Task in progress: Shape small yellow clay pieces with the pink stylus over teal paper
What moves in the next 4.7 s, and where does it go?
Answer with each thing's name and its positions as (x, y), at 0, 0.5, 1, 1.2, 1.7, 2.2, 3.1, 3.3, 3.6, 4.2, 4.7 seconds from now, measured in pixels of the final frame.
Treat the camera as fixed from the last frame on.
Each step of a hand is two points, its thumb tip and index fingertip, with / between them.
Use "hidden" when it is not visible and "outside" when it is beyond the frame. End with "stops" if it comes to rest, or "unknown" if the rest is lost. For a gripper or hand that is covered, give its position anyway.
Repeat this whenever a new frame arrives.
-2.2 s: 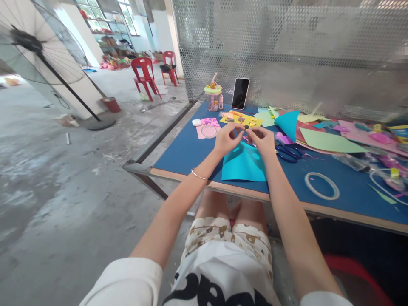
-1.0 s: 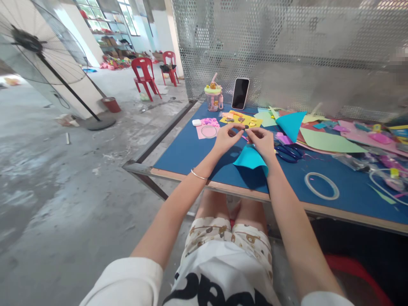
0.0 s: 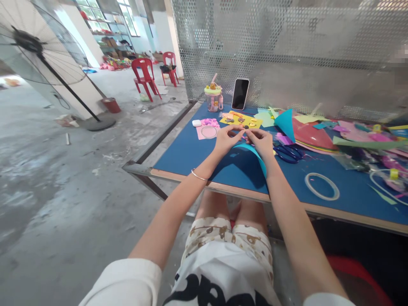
small yellow clay piece: (245, 130) (244, 129) (243, 129) (242, 128) (239, 134) (232, 161) (229, 161) (229, 161) (229, 161) hidden hidden
teal paper sheet: (252, 151) (252, 151) (252, 151) (252, 151) (253, 170) (253, 166) (253, 173) stops
left hand: (245, 132)/(244, 131) (245, 129)/(242, 130) (246, 130)/(243, 132) (244, 129)/(241, 131) (240, 134)/(238, 136) (231, 159)/(231, 161) (226, 160)/(227, 161) stops
right hand: (246, 131)/(246, 132) (247, 132)/(246, 131) (246, 132)/(246, 132) (248, 132)/(246, 131) (234, 160)/(230, 158) (244, 159)/(239, 159) (239, 167)/(229, 161) (238, 168)/(229, 162) stops

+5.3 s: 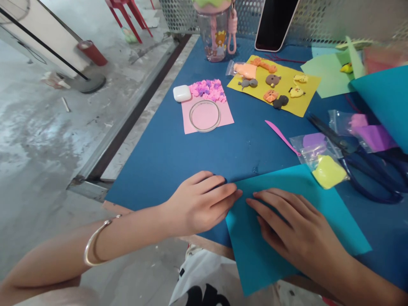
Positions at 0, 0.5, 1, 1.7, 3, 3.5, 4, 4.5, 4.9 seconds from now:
pink plastic stylus: (283, 138) (283, 138) (283, 138) (274, 128) (295, 189) (272, 177) (273, 170) (275, 180) (276, 182)
left hand: (234, 205)/(240, 199) (230, 205)/(242, 196) (231, 206)/(243, 197) (230, 211)/(245, 198) (231, 205)/(236, 197) (230, 205)/(230, 205) stops
right hand: (261, 219)/(248, 204) (262, 217)/(249, 204) (263, 217)/(250, 204) (281, 139)/(281, 128) (275, 182)/(270, 184) (255, 180)/(240, 172) (248, 182)/(239, 177) (250, 189)/(237, 190) (249, 190)/(238, 192)

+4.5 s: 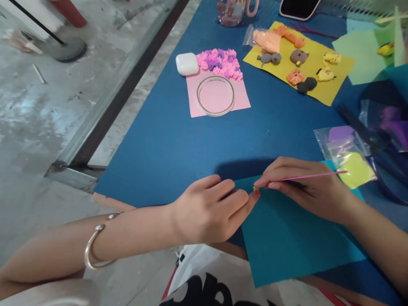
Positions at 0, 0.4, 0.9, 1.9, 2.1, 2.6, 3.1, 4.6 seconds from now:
pink plastic stylus: (301, 177) (302, 180) (304, 180) (306, 175) (301, 174) (301, 174) (305, 172) (314, 205)
left hand: (247, 202)/(245, 204) (247, 202)/(244, 203) (246, 200)/(239, 205) (249, 203)/(249, 199) (249, 204)/(248, 199) (248, 204)/(243, 200) (246, 201)/(245, 200) (245, 196)/(254, 190)
right hand: (271, 186)/(256, 186) (272, 187)/(257, 189) (272, 187)/(257, 190) (272, 183)/(263, 185) (271, 183)/(262, 181) (267, 186)/(264, 182) (270, 184)/(268, 182) (279, 201)/(271, 203)

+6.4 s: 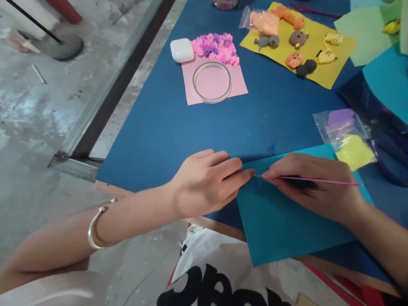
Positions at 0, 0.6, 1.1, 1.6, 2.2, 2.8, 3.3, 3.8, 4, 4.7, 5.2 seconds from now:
left hand: (242, 180)/(249, 174) (241, 181)/(252, 174) (242, 181)/(251, 174) (242, 181)/(252, 173) (240, 180)/(253, 173) (242, 181)/(252, 174) (241, 181)/(252, 174) (242, 181)/(252, 173) (243, 181)/(244, 177) stops

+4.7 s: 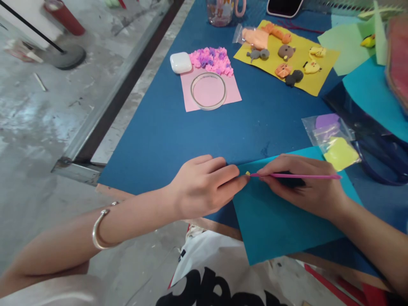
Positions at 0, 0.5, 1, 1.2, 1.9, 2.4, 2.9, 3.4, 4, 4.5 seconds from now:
pink plastic stylus: (296, 176) (295, 177) (294, 177) (297, 176) (289, 172) (287, 177) (288, 182) (293, 174) (296, 175) (292, 177)
left hand: (240, 186)/(239, 182) (237, 182)/(238, 181) (237, 187)/(238, 186) (239, 194)/(244, 187) (232, 183)/(238, 176) (235, 184)/(242, 177) stops
right hand: (266, 177)/(263, 179) (265, 178)/(262, 179) (263, 176)/(260, 178) (261, 176)/(258, 177) (259, 180)/(252, 179) (260, 179)/(251, 181) (261, 179)/(251, 183) (264, 180)/(254, 181) (264, 184)/(262, 187) (261, 184)/(260, 187)

